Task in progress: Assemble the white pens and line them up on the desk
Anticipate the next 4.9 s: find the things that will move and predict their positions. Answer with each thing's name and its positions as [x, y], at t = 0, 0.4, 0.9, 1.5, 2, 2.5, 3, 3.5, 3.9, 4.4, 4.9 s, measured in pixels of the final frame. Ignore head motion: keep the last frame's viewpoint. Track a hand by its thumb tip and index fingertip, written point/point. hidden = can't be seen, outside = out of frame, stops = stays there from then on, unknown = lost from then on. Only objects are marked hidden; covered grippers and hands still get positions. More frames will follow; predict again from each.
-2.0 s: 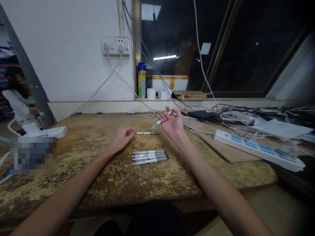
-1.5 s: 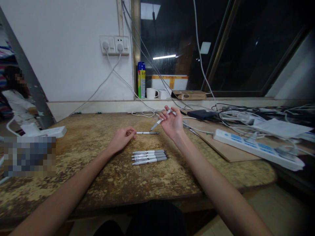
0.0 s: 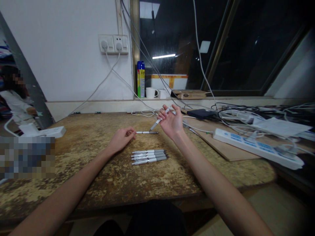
white pen with grey grip: [161, 119] [155, 122] [147, 131] [145, 130] [147, 145] [147, 149] stops
left hand: [136, 132]/[137, 135] [136, 129]/[136, 124] [137, 128]/[136, 129] [135, 128]/[135, 129] [139, 147]/[141, 147] [137, 151]/[139, 150] [132, 134]/[135, 133] [132, 135]/[135, 135] [137, 137]/[139, 135] [141, 132]/[142, 132] [142, 134]/[143, 138]
right hand: [171, 104]/[167, 108] [150, 116]/[150, 113] [147, 125]/[147, 132] [154, 129]/[157, 134] [159, 145]/[160, 147] [159, 149]/[159, 149] [163, 133]/[163, 135] [157, 134]/[158, 134] [157, 133]/[157, 134] [157, 135]/[152, 131] [156, 131]/[156, 133]

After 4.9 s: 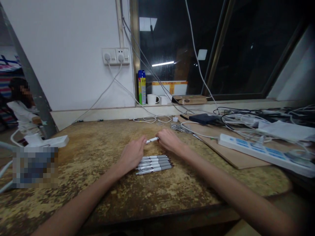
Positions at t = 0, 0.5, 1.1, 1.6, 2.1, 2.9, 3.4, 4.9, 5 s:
white pen (barrel): [151, 140] [150, 139] [149, 136] [149, 140] [149, 138] [149, 138] [146, 137] stops
left hand: [146, 141]/[147, 146] [145, 139]/[143, 149] [142, 137]/[142, 145] [144, 139]/[143, 147] [144, 138]/[143, 146] [144, 138]/[144, 146] [141, 136]/[139, 148] [142, 136]/[143, 137] [142, 136]/[144, 138]
right hand: [159, 138]/[159, 140] [158, 137]/[157, 138] [159, 134]/[160, 142] [156, 140]/[157, 142] [155, 141]/[155, 139] [155, 139]/[154, 139] [158, 139]/[157, 137] [159, 131]/[160, 137] [160, 130]/[160, 136]

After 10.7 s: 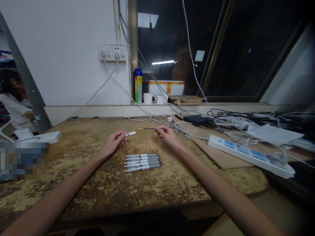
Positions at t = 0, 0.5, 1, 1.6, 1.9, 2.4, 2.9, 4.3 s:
white pen (barrel): [129, 134] [130, 135] [132, 136] [132, 136] [132, 137] [132, 137] [132, 136] [136, 136]
grey pen grip section: [159, 134] [163, 130] [164, 129] [164, 129] [164, 130] [163, 130] [163, 133] [159, 132]
left hand: [127, 134]/[127, 140] [129, 135]/[128, 141] [129, 135]/[129, 142] [130, 136]/[130, 141] [130, 136]/[130, 142] [130, 136]/[131, 141] [130, 136]/[130, 141] [133, 138]/[135, 139]

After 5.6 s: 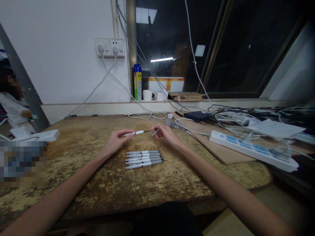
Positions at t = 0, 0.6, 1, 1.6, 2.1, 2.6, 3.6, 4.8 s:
grey pen grip section: [156, 132] [157, 125] [157, 125] [151, 129] [150, 134] [150, 134] [149, 135] [148, 138]
left hand: [135, 135]/[136, 133] [133, 133]/[133, 131] [133, 133]/[134, 131] [134, 134]/[136, 133] [136, 136]/[137, 134] [136, 136]/[137, 134] [136, 136]/[138, 134] [135, 130]/[133, 125]
right hand: [156, 125]/[152, 131] [157, 125]/[155, 123] [156, 125]/[156, 123] [149, 132]/[148, 129] [151, 129]/[148, 131] [149, 133]/[147, 133] [149, 131]/[146, 132] [145, 133]/[142, 133]

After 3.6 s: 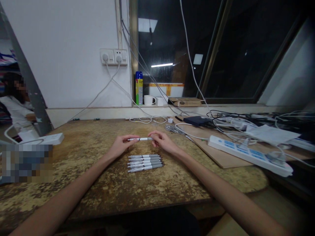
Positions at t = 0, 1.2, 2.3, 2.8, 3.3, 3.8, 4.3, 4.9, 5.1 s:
white pen (barrel): [141, 139] [141, 138] [154, 133] [154, 132] [154, 132] [154, 132] [155, 129] [140, 139] [142, 139]
left hand: [138, 140]/[140, 138] [138, 134]/[135, 129] [128, 131]/[129, 133] [129, 131]/[130, 135] [129, 132]/[131, 135] [129, 132]/[131, 135] [130, 132]/[131, 135] [136, 137]/[137, 135] [136, 138]/[137, 139]
right hand: [151, 136]/[147, 136] [147, 137]/[144, 137] [161, 118]/[161, 120] [162, 118]/[161, 119] [162, 118]/[162, 118] [163, 118]/[162, 119] [162, 117]/[161, 119] [138, 138]/[137, 138] [142, 135]/[143, 140]

